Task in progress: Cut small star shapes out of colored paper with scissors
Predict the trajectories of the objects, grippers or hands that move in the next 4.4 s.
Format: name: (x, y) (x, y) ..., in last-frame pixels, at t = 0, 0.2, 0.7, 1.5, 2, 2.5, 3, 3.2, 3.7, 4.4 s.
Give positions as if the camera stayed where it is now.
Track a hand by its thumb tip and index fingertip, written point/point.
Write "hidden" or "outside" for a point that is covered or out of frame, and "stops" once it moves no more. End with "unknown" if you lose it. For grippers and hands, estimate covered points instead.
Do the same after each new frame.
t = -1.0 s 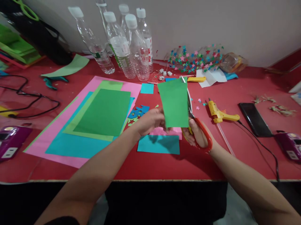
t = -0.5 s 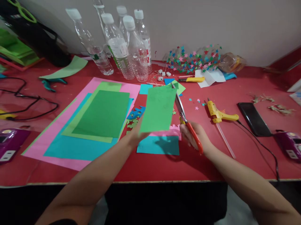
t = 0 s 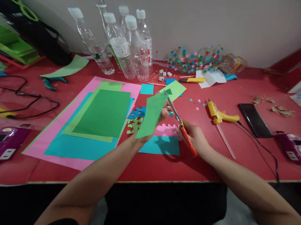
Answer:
green paper sheet: (151, 103) (145, 102) (130, 100) (129, 95) (131, 95) (133, 93) (137, 90) stops
right hand: (173, 129)/(182, 134) (173, 129)/(183, 134) (171, 133)/(181, 137) (174, 135)/(183, 138) stops

